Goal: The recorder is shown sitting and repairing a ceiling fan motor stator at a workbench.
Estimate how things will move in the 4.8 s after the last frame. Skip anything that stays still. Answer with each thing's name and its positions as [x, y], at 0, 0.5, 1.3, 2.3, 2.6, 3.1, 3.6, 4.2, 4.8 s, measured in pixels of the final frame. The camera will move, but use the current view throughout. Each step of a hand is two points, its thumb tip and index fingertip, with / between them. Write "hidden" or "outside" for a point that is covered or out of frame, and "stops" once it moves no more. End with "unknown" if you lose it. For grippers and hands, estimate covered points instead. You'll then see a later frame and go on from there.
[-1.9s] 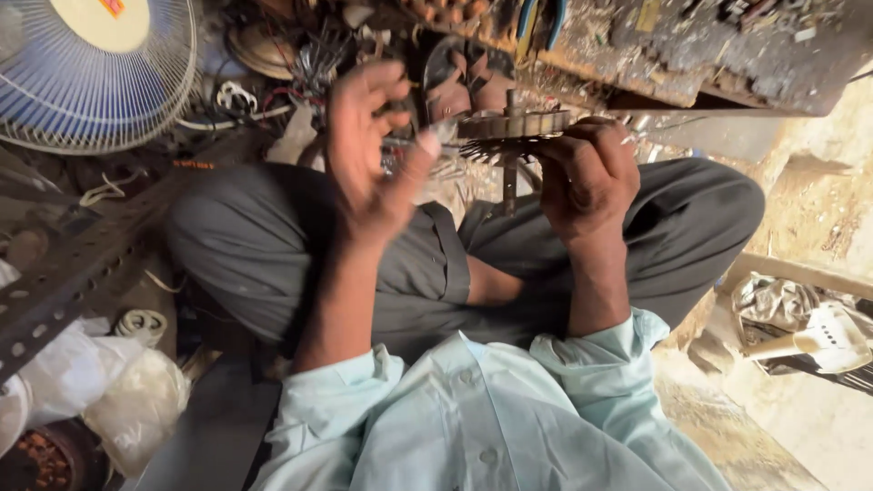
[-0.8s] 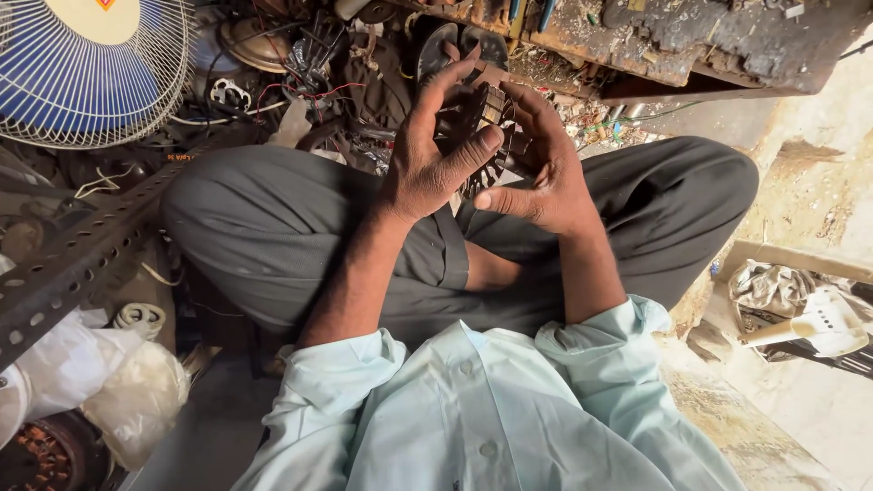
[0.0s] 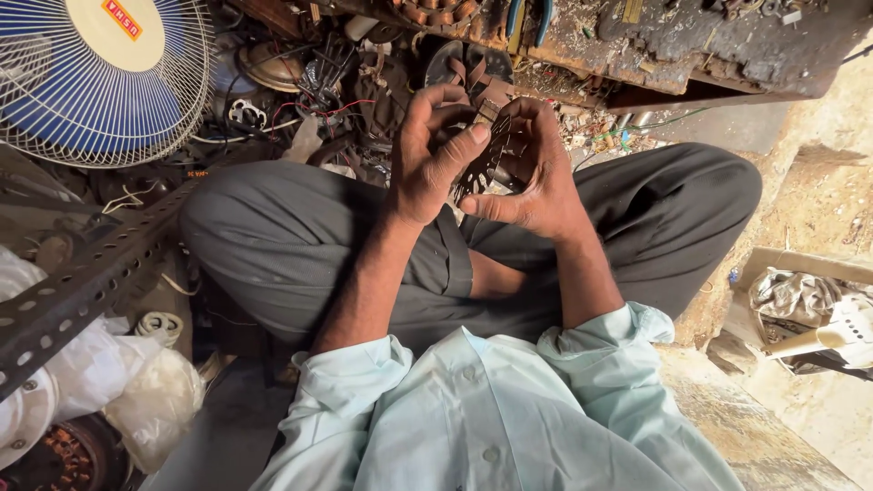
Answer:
slotted metal fan stator with shaft: [482, 139] [494, 148] [472, 162] [481, 167] [485, 164] [488, 150] [489, 144] [483, 148] [480, 149]
left hand: [478, 135]/[463, 94] [502, 154]/[485, 89] [463, 133]/[496, 110] [483, 148]/[503, 124] [486, 140]/[506, 119] [502, 148]/[487, 87] [500, 141]/[486, 87] [488, 125]/[493, 96] [478, 121]/[492, 90]
right hand: [468, 205]/[504, 110] [502, 181]/[521, 112] [501, 160]/[523, 144] [501, 180]/[508, 164] [502, 172]/[515, 163] [507, 188]/[516, 136] [480, 203]/[513, 112] [473, 222]/[510, 91] [491, 211]/[501, 95]

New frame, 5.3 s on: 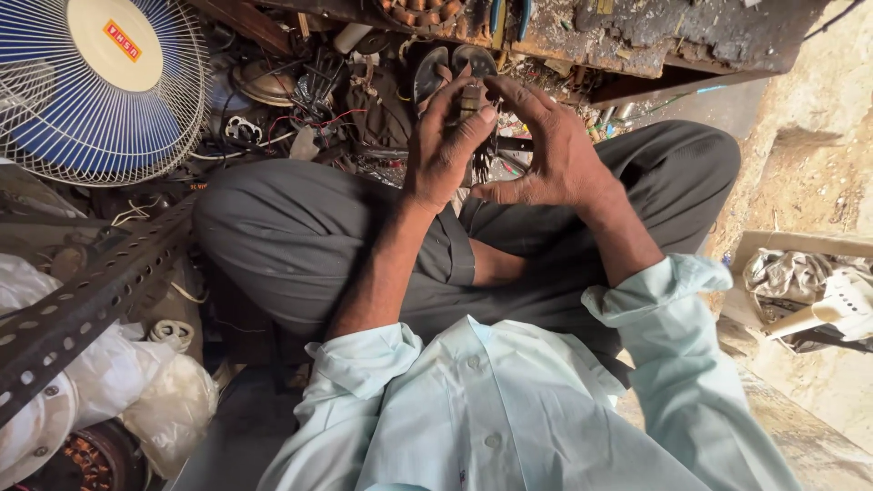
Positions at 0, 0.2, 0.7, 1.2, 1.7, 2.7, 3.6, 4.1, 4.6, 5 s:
slotted metal fan stator with shaft: [475, 134] [478, 133] [474, 128] [467, 114] [464, 117] [459, 117] [476, 119] [483, 118] [493, 123] [478, 120]
left hand: [487, 116]/[483, 84] [491, 119]/[481, 82] [471, 103]/[454, 75] [476, 108]/[452, 69] [430, 87]/[455, 60] [389, 85]/[469, 62] [514, 151]/[443, 59] [523, 162]/[452, 62] [532, 193]/[472, 50] [499, 147]/[463, 67]
right hand: [478, 194]/[499, 77] [484, 194]/[501, 82] [495, 167]/[526, 76] [506, 142]/[509, 124] [496, 143]/[506, 114] [506, 146]/[509, 116] [505, 137]/[517, 117] [509, 129]/[515, 123] [520, 142]/[518, 125] [514, 132]/[518, 123]

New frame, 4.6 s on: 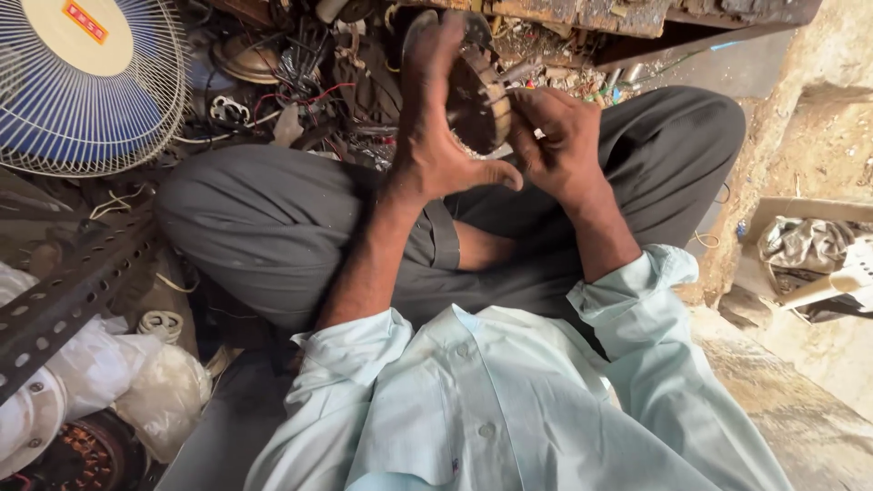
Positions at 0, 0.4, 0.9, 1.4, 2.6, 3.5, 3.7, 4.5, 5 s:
slotted metal fan stator with shaft: [477, 101] [463, 98] [464, 104] [474, 115] [485, 118] [473, 131] [476, 139] [467, 166] [467, 159]
left hand: [522, 177]/[447, 21] [486, 127]/[445, 39] [498, 137]/[444, 37] [500, 150]/[472, 58] [418, 124]/[459, 46] [443, 88]/[480, 70] [439, 88]/[485, 82] [483, 113]/[503, 113] [479, 111]/[493, 119]
right hand: [510, 120]/[507, 102] [503, 110]/[507, 100] [516, 116]/[508, 94] [502, 106]/[498, 98] [492, 176]/[502, 56] [469, 181]/[486, 77] [491, 182]/[493, 81] [484, 164]/[503, 145] [478, 175]/[486, 141]

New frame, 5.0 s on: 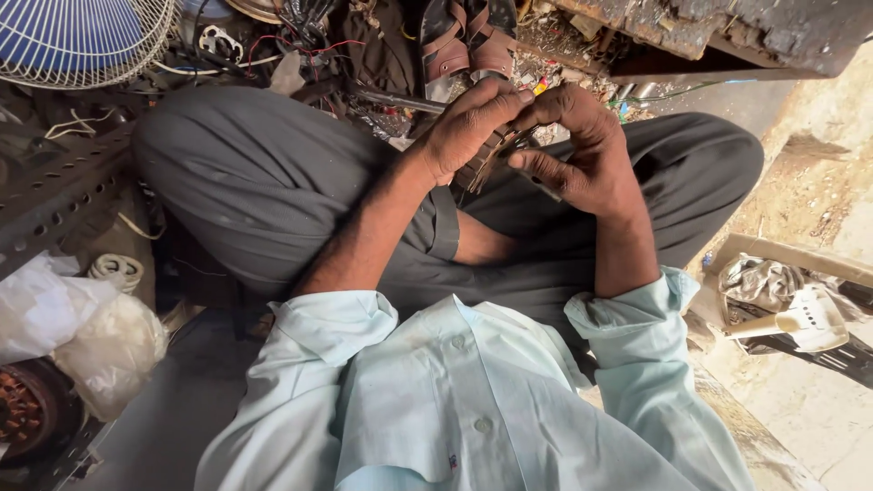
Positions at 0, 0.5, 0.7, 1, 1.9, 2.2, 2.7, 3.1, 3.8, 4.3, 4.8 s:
slotted metal fan stator with shaft: [496, 145] [505, 142] [522, 134] [519, 130] [518, 125] [513, 123] [515, 128] [513, 101] [515, 107] [511, 103] [523, 117]
left hand: [518, 96]/[526, 108] [524, 98]/[551, 86] [532, 127]/[560, 67] [528, 94]/[545, 65] [521, 88]/[538, 69] [516, 80]/[538, 64] [527, 103]/[545, 65] [480, 48]/[533, 39] [489, 59]/[529, 50] [494, 56]/[526, 44] [524, 82]/[545, 54]
right hand: [509, 163]/[525, 129] [527, 148]/[544, 137] [556, 124]/[573, 112] [535, 128]/[562, 104] [537, 124]/[570, 92] [539, 125]/[561, 96] [548, 127]/[565, 113] [582, 90]/[593, 72] [553, 107]/[551, 100] [613, 84]/[542, 84] [590, 82]/[554, 78]

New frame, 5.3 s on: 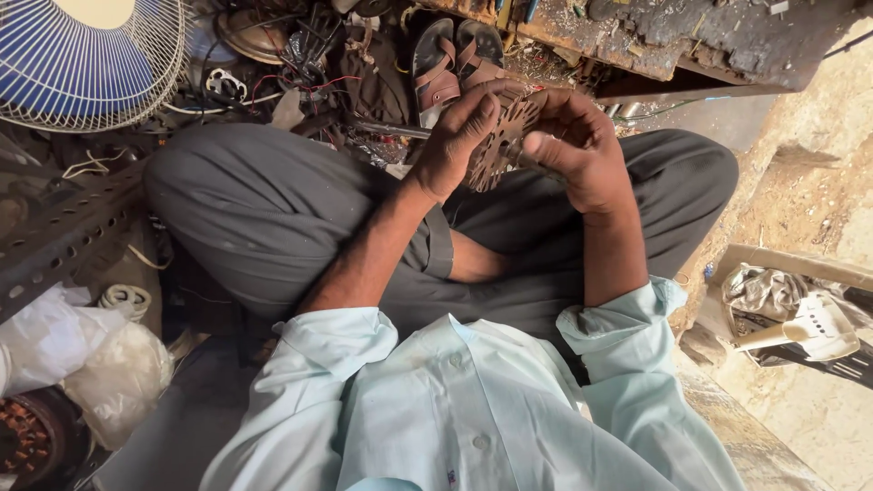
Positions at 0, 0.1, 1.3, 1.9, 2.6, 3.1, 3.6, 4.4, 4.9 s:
slotted metal fan stator with shaft: [499, 136] [494, 136] [512, 135] [493, 120] [496, 105] [494, 105] [507, 135] [497, 123] [493, 113]
left hand: [485, 98]/[522, 90] [484, 97]/[517, 89] [529, 170]/[523, 82] [522, 144]/[493, 66] [523, 131]/[488, 51] [508, 140]/[494, 49] [519, 195]/[520, 84] [514, 173]/[510, 68] [511, 143]/[503, 57]
right hand: [538, 135]/[535, 105] [519, 157]/[532, 101] [517, 189]/[532, 88] [526, 150]/[538, 106] [542, 115]/[543, 105] [556, 142]/[598, 76] [528, 184]/[533, 91] [533, 149]/[533, 135] [531, 113]/[529, 117]

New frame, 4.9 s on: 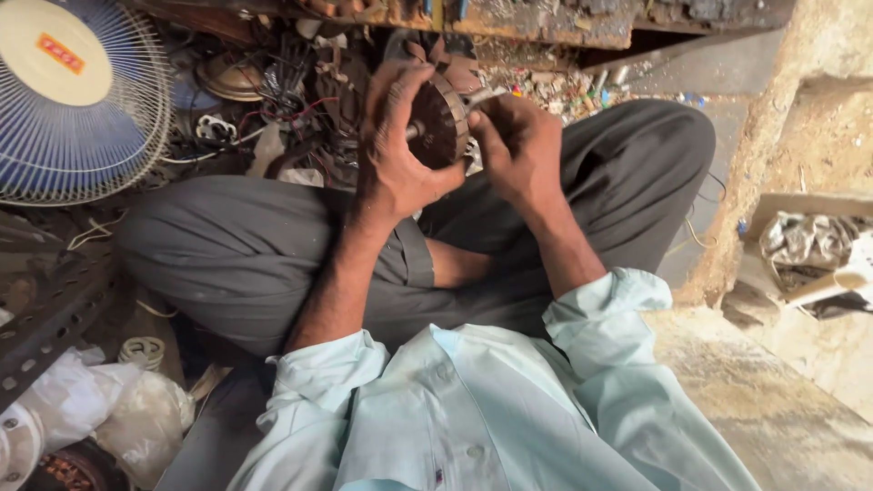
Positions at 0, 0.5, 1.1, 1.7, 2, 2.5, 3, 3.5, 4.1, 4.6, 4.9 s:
slotted metal fan stator with shaft: [438, 123] [431, 124] [427, 121] [431, 116] [434, 112] [440, 114] [435, 110] [448, 119] [478, 127] [473, 134] [482, 119]
left hand: [462, 149]/[426, 70] [467, 154]/[416, 68] [464, 150]/[413, 67] [463, 145]/[413, 62] [467, 136]/[413, 60] [460, 139]/[425, 64] [460, 140]/[404, 65] [393, 160]/[414, 56] [449, 136]/[442, 86] [439, 132]/[440, 103] [446, 131]/[445, 112]
right hand: [478, 115]/[479, 118] [472, 118]/[468, 120] [460, 128]/[459, 122] [476, 113]/[467, 105] [453, 134]/[470, 111] [447, 134]/[475, 112] [459, 122]/[483, 97] [528, 104]/[472, 93] [519, 105]/[513, 60] [518, 115]/[501, 83] [543, 100]/[506, 77]

